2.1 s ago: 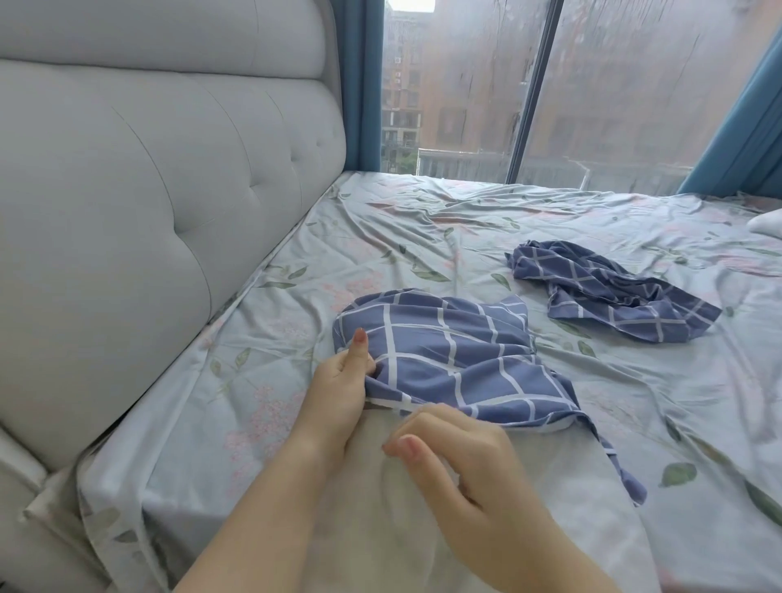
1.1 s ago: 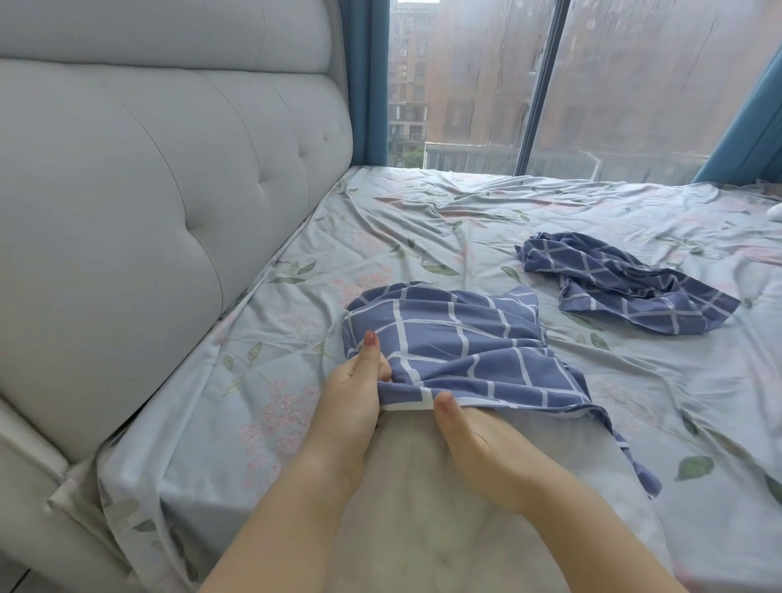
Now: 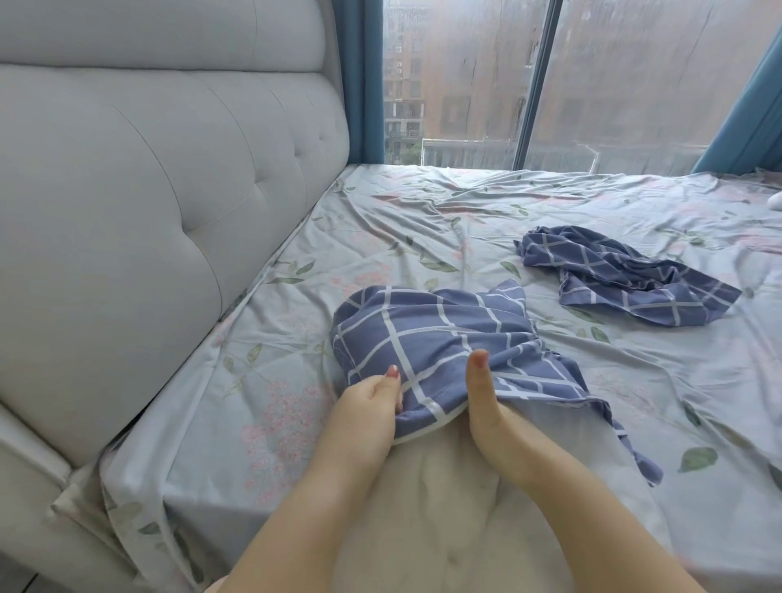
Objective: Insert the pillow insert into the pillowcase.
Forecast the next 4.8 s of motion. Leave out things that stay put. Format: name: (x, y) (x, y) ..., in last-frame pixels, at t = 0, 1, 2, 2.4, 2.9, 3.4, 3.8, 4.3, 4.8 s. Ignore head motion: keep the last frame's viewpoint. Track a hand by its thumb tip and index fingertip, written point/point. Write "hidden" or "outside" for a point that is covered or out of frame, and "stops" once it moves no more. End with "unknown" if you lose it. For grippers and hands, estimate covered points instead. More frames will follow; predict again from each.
white pillow insert: (446, 514) (451, 513) (446, 521) (443, 511) (451, 516) (459, 518) (463, 517) (466, 525) (448, 523)
left hand: (391, 360)/(388, 408) (374, 343)/(378, 366) (389, 378)/(390, 408) (329, 334)/(343, 357) (351, 313)/(369, 341) (335, 317)/(368, 358) (357, 321)/(363, 382) (374, 346)/(398, 410) (358, 326)/(371, 364)
right hand: (483, 342)/(433, 342) (465, 363)/(418, 375) (446, 369)/(403, 375) (457, 343)/(392, 383) (475, 372)/(411, 390) (468, 381)/(404, 396) (453, 373)/(397, 428) (433, 369)/(404, 414) (442, 384)/(405, 385)

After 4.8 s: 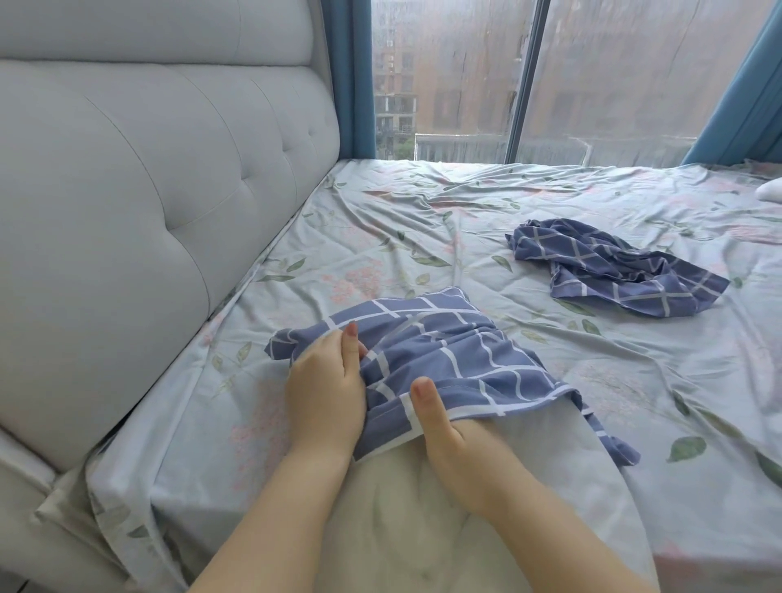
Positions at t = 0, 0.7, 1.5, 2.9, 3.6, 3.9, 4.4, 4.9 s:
blue checked pillowcase: (428, 355) (430, 354) (437, 357) (430, 381) (418, 417) (403, 418) (431, 262) (438, 335)
white pillow insert: (434, 520) (438, 510) (444, 516) (429, 536) (444, 574) (474, 577) (451, 507) (451, 482)
left hand: (345, 323)/(360, 361) (330, 301)/(333, 352) (355, 330)/(358, 393) (396, 364)/(356, 339) (374, 358)/(324, 321) (343, 381)/(339, 416) (367, 273)/(338, 242) (397, 383)/(384, 385)
right hand: (427, 380)/(391, 381) (426, 368)/(377, 394) (425, 370)/(376, 385) (463, 422)/(466, 452) (517, 457)/(555, 462) (519, 391)/(528, 385) (556, 306)/(549, 288) (522, 347)/(525, 368)

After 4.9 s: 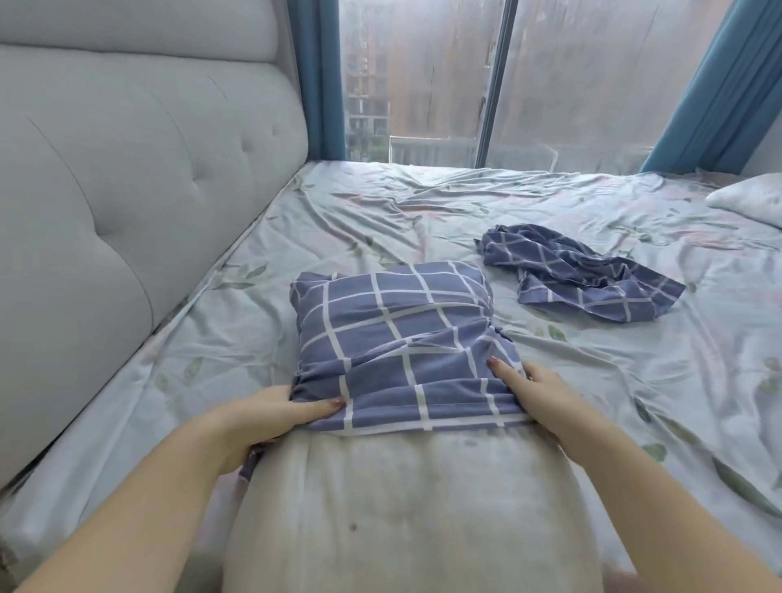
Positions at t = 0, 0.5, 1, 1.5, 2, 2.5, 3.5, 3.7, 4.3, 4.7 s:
blue checked pillowcase: (401, 348) (401, 272) (383, 289) (372, 294) (373, 291) (364, 315) (352, 338) (349, 338) (344, 322) (335, 310)
white pillow insert: (413, 507) (416, 455) (385, 470) (420, 444) (440, 444) (393, 502) (398, 527) (389, 536) (459, 498) (456, 482)
left hand: (355, 402)/(343, 403) (322, 284)/(318, 292) (305, 330)/(308, 338) (295, 335)/(326, 347) (311, 329)/(346, 352) (297, 402)/(289, 457) (293, 451)/(283, 505) (258, 455)/(269, 514) (447, 372)/(423, 345) (439, 311)/(435, 336)
right hand: (487, 359)/(491, 380) (515, 308)/(498, 322) (381, 392)/(378, 381) (271, 464)/(285, 381) (313, 412)/(323, 359) (338, 369)/(376, 416) (295, 412)/(302, 406) (286, 418)/(326, 473) (507, 386)/(503, 398) (532, 314)/(452, 329)

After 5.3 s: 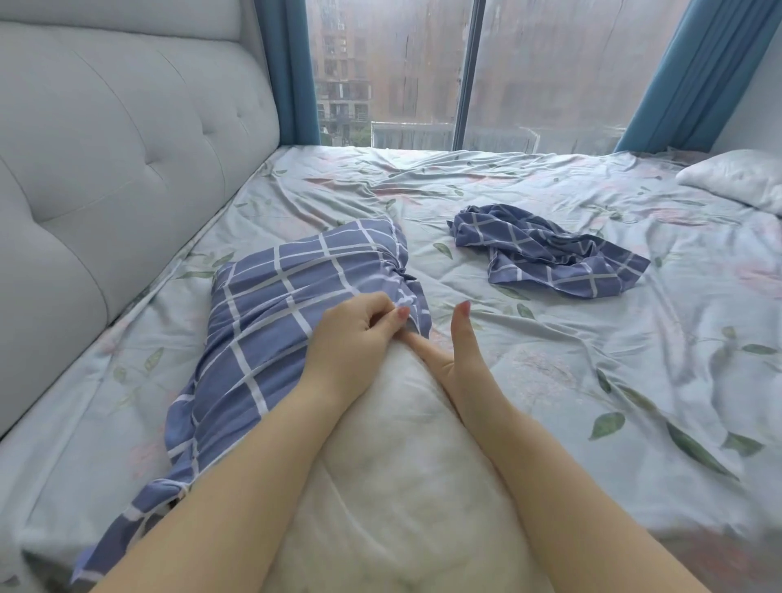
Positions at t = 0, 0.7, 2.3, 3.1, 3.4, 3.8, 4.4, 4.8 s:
blue checked pillowcase: (293, 312) (278, 317) (261, 341) (292, 365) (291, 362) (333, 259) (356, 254) (346, 254)
white pillow insert: (403, 471) (381, 487) (371, 509) (362, 540) (360, 545) (354, 412) (360, 384) (417, 373)
left hand: (407, 302)/(393, 334) (390, 352)/(370, 395) (380, 354)/(379, 400) (253, 391)/(185, 398) (250, 444)/(245, 448) (243, 290)/(253, 268) (259, 328)/(281, 344) (259, 305)/(295, 321)
right hand: (417, 292)/(386, 309) (428, 272)/(380, 298) (427, 286)/(385, 302) (454, 363)/(462, 363) (414, 389)/(402, 392) (453, 272)/(440, 283) (363, 349)/(371, 334) (269, 456)/(283, 336)

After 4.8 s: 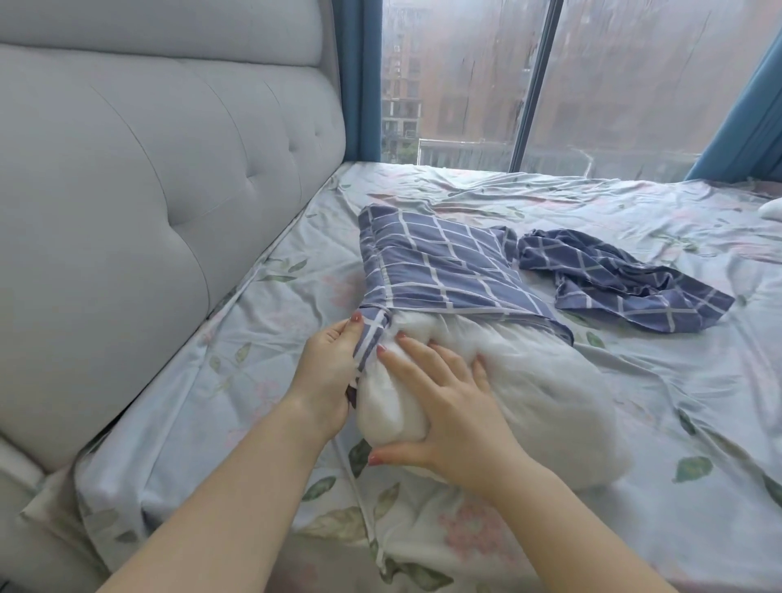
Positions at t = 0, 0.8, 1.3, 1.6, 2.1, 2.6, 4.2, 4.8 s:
blue checked pillowcase: (442, 271) (426, 285) (425, 291) (433, 284) (421, 271) (416, 271) (421, 287) (425, 288)
white pillow insert: (513, 391) (511, 395) (516, 390) (500, 406) (513, 361) (523, 359) (527, 379) (496, 392)
left hand: (359, 313)/(390, 331) (335, 352)/(363, 362) (337, 393)/(361, 397) (340, 375)/(370, 369) (370, 324)/(390, 367) (362, 334)/(352, 353) (405, 333)/(420, 408) (382, 320)/(365, 385)
right hand: (371, 454)/(381, 344) (378, 395)/(395, 362) (412, 404)/(405, 406) (403, 408)/(416, 361) (475, 363)/(419, 345) (441, 370)/(432, 332) (475, 344)/(406, 424) (640, 313)/(553, 365)

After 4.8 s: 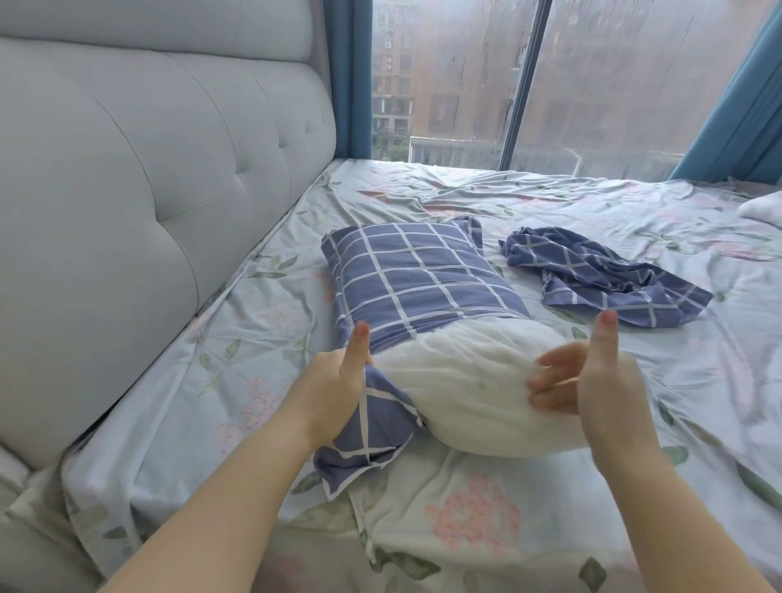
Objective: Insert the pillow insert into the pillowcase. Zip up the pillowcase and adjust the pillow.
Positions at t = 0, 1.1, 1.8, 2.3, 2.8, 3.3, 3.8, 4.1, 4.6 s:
blue checked pillowcase: (413, 284) (397, 274) (385, 268) (392, 272) (416, 290) (420, 278) (415, 291) stops
white pillow insert: (483, 385) (440, 358) (415, 348) (427, 345) (415, 330) (439, 331) (433, 338) (419, 335) (443, 354)
left hand: (371, 315)/(354, 379) (440, 389)/(395, 391) (510, 455)/(452, 430) (513, 423)/(498, 432) (446, 362)/(441, 368) (412, 318)/(434, 352) (414, 327)/(442, 365) (442, 334)/(455, 369) (412, 335)/(393, 365)
right hand: (618, 307)/(537, 358) (461, 365)/(484, 318) (450, 334)/(459, 302) (518, 300)/(466, 315) (468, 332)/(464, 374) (534, 310)/(474, 341) (468, 339)/(426, 398) (443, 336)/(440, 415) (528, 320)/(478, 392)

